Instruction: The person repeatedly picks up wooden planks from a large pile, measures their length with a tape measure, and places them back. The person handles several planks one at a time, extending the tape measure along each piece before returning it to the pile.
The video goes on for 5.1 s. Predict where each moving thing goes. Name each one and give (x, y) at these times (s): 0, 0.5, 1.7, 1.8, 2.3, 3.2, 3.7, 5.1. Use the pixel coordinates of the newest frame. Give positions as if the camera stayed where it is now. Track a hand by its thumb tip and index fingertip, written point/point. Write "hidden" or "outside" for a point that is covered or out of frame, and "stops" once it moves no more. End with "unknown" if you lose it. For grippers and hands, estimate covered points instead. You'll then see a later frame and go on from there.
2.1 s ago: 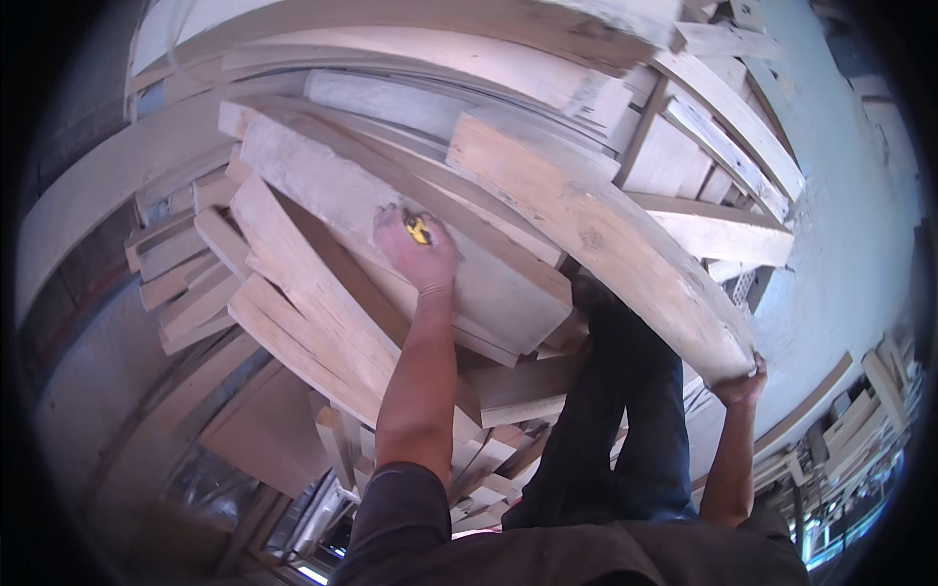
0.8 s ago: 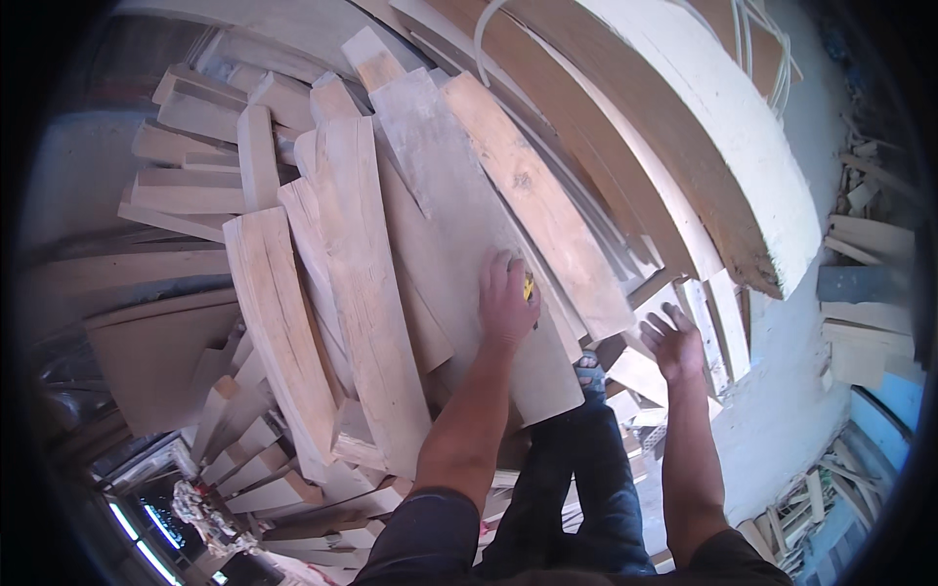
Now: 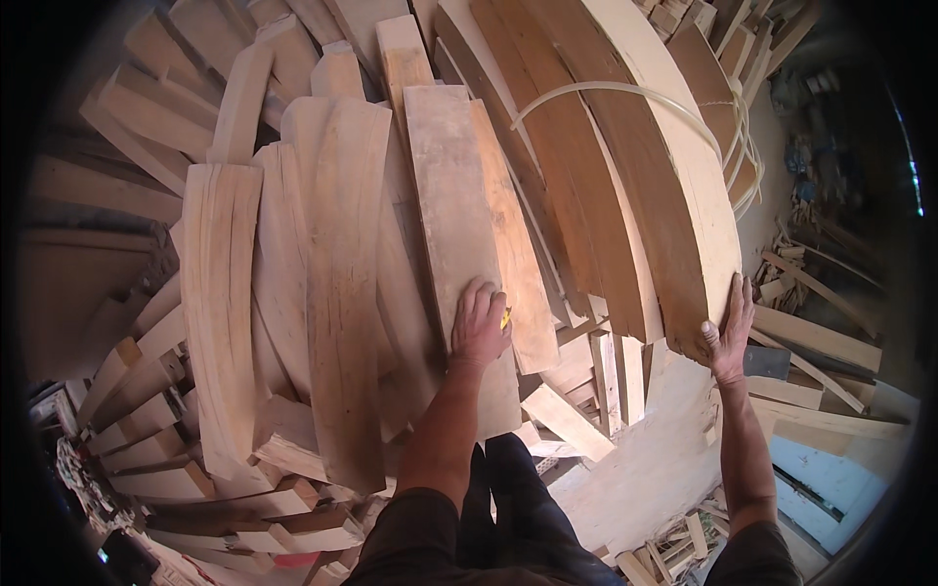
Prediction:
yellow tape measure: (504, 318) (502, 322) (498, 318) (497, 316) (481, 318) (506, 529) (524, 488) (600, 383)
thick pale plank with large dark knot: (660, 161) (660, 161) (660, 161) (660, 161) (660, 161) (660, 161) (660, 161) (581, 190)
translucent white hose: (616, 88) (616, 88) (616, 88) (616, 88) (616, 88) (716, 284) (776, 369) hidden
left hand: (505, 318)/(503, 296) (503, 320)/(503, 297) (500, 312)/(503, 294) (499, 311)/(501, 293) (497, 321)/(481, 310) (518, 528)/(510, 526) (537, 489)/(537, 481) (620, 384)/(610, 372)
right hand: (701, 325)/(742, 277) (695, 332)/(739, 279) (693, 325)/(737, 278) (692, 325)/(737, 275) (685, 324)/(731, 274) (708, 300)/(706, 291) (740, 428)/(739, 420) (679, 338)/(690, 322)

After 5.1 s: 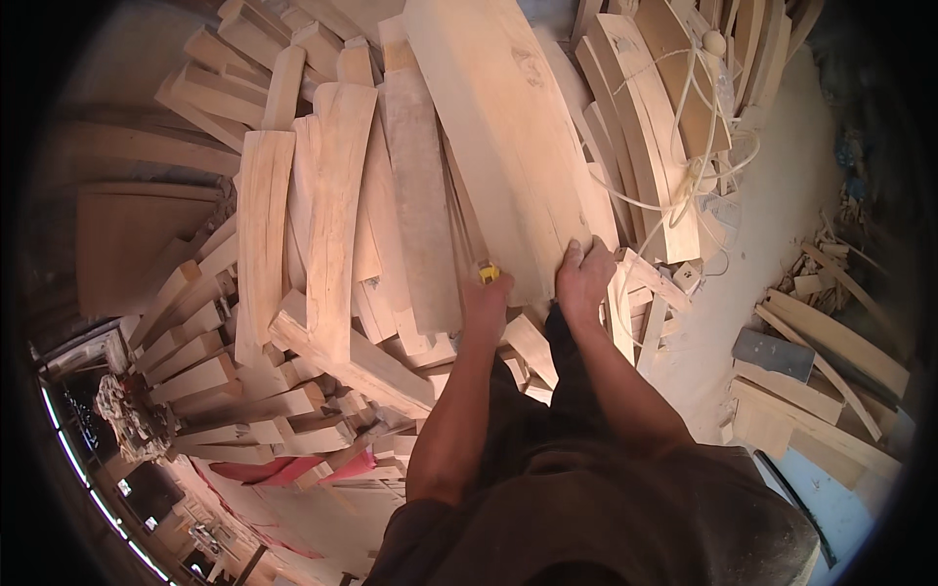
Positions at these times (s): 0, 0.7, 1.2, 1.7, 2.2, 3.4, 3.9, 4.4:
yellow tape measure: (490, 274) (425, 367) (459, 335) (541, 232) (501, 314) (484, 328) (499, 310) (466, 322)
thick pale plank with large dark knot: (506, 132) (546, 129) (543, 122) (529, 105) hidden (532, 128) stops
thick tan plank with streaked grain: (514, 173) (514, 173) (514, 173) (511, 152) (521, 176) (482, 185) (481, 172) (465, 179)
left hand: (509, 280)/(501, 267) (435, 370)/(427, 359) (474, 339)/(471, 325) (554, 237)/(549, 229) (513, 318)/(509, 312) (499, 333)/(494, 327) (514, 318)/(512, 313) (481, 327)/(478, 319)
right hand: (571, 246)/(594, 238) (611, 272)/(610, 270) (597, 233)/(587, 228) (588, 219)/(568, 225) (561, 302)/(585, 291) (524, 308)/(523, 306) (548, 307)/(552, 304) (528, 308)/(525, 316)

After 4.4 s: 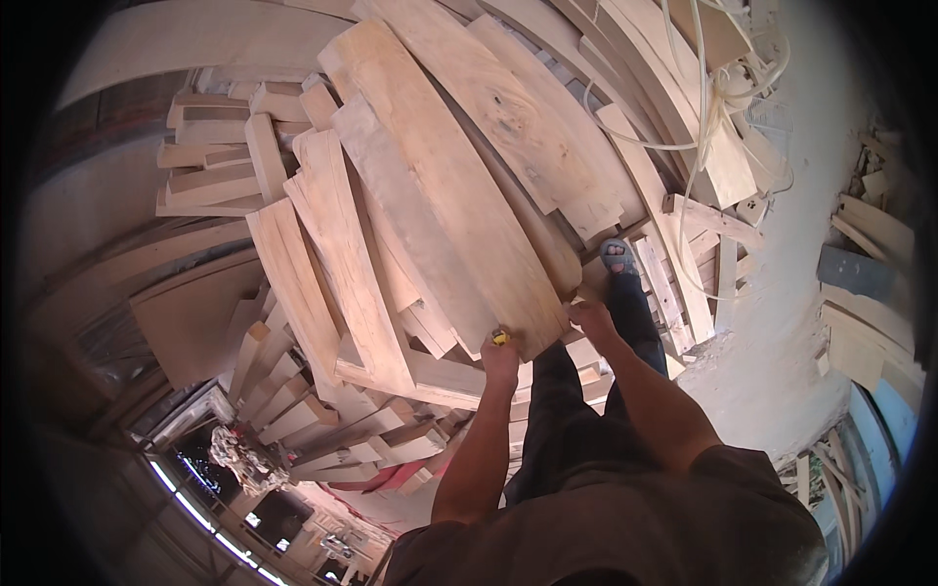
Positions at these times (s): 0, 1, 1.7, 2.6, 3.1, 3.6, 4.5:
yellow tape measure: (500, 338) (530, 342) (557, 369) (717, 433) (621, 327) (607, 297) (602, 342)
left hand: (517, 340)/(513, 332) (552, 344)/(537, 337) (548, 350)/(564, 350) (404, 260)/(415, 251) (501, 306)/(492, 296) (499, 335)/(496, 327) (503, 312)/(510, 309)
right hand: (564, 307)/(565, 313) (587, 306)/(577, 307) (555, 383)/(561, 344) (715, 417)/(712, 413) (603, 297)/(605, 312) (585, 271)/(589, 280) (589, 314)/(587, 323)

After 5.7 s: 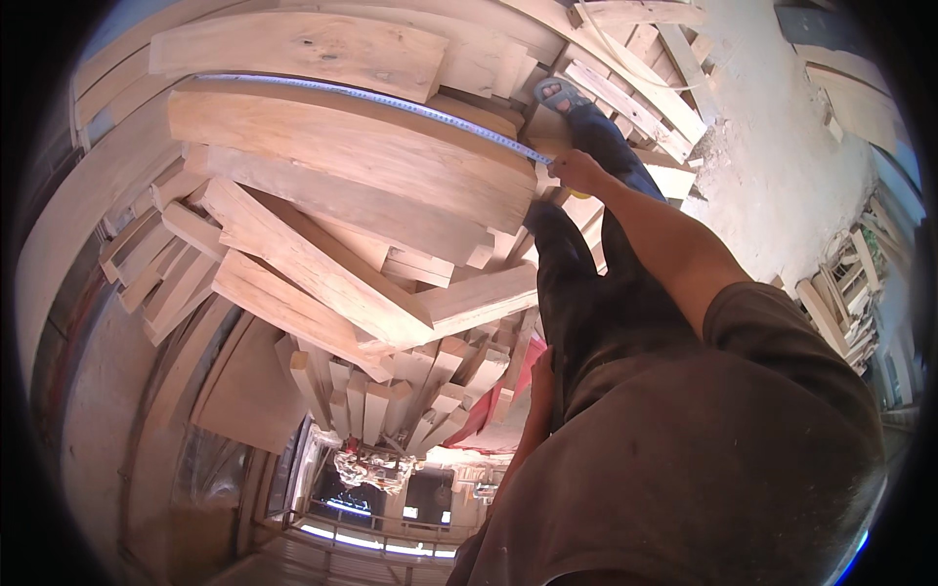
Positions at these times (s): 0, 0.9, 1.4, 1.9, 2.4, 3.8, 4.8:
yellow tape measure: (577, 189) (528, 140) (499, 97) (501, 99) (501, 104) (629, 153) (584, 200)
thick pale plank with large dark knot: (308, 48) (308, 48) (308, 48) (308, 48) (308, 48) (309, 39) (283, 133)
left hand: (565, 362)/(551, 346) (471, 196)/(441, 190) (451, 169)/(395, 174) (431, 139)/(368, 170) (432, 141)/(367, 174) (414, 36)/(339, 77) (317, 238)/(276, 244)
right hand: (548, 170)/(555, 177) (497, 115)/(506, 120) (469, 84)/(477, 88) (464, 77)/(476, 90) (463, 82)/(477, 92) (612, 125)/(611, 135) (558, 166)/(560, 184)

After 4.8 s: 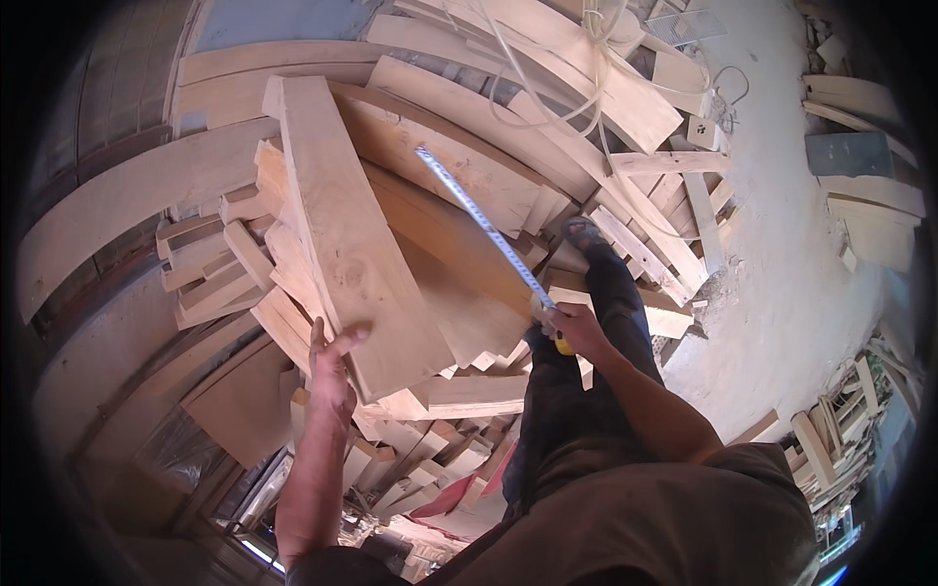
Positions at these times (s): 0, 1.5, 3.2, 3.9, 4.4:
yellow tape measure: (563, 341) (488, 273) (528, 381) (613, 316) (478, 216)
thick pale plank with large dark knot: (352, 242) (377, 289) (351, 305) stops
left hand: (363, 336)/(329, 319) (500, 385)/(502, 367) (478, 339)/(485, 327) (390, 214)/(366, 220) (400, 221)/(369, 224)
right hand: (548, 312)/(548, 325) (466, 245)/(469, 255) (511, 359)/(518, 368) (597, 294)/(600, 305) (461, 191)/(468, 199)

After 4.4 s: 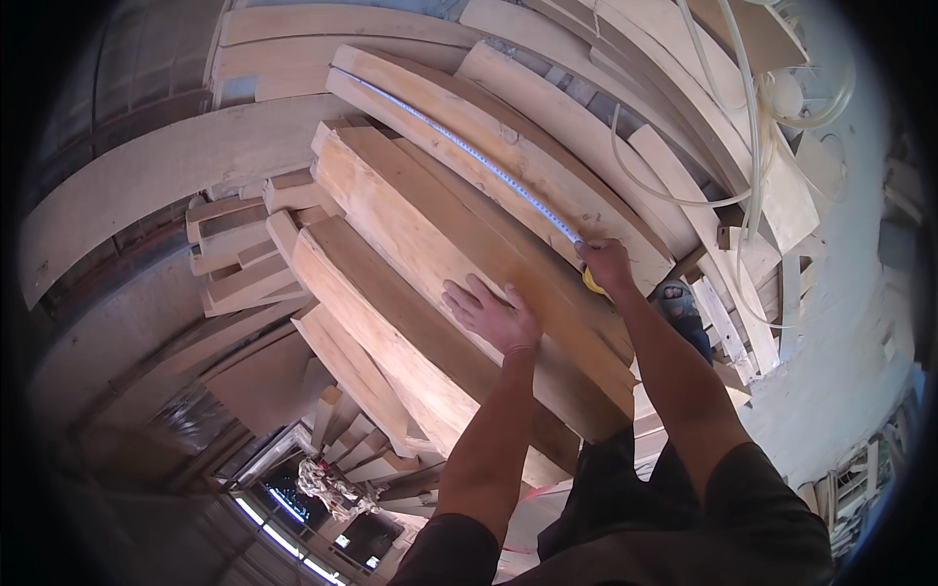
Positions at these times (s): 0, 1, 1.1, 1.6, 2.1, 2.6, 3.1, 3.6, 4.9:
yellow tape measure: (594, 280) (676, 339) (668, 333) (654, 339) (678, 353) (675, 327) (658, 310) (610, 363) (664, 370)
left hand: (511, 282)/(467, 275) (506, 278)/(460, 272) (503, 281)/(459, 275) (495, 285)/(450, 279) (505, 284)/(448, 279) (510, 285)/(457, 279) (517, 286)/(476, 274) (523, 287)/(479, 271) (518, 277)/(479, 264)
right hand: (580, 246)/(584, 256) (666, 308)/(669, 317) (658, 309)/(660, 314) (645, 320)/(646, 327) (673, 328)/(675, 336) (670, 298)/(684, 280) (644, 286)/(669, 254) (584, 346)/(595, 305) (631, 357)/(637, 322)

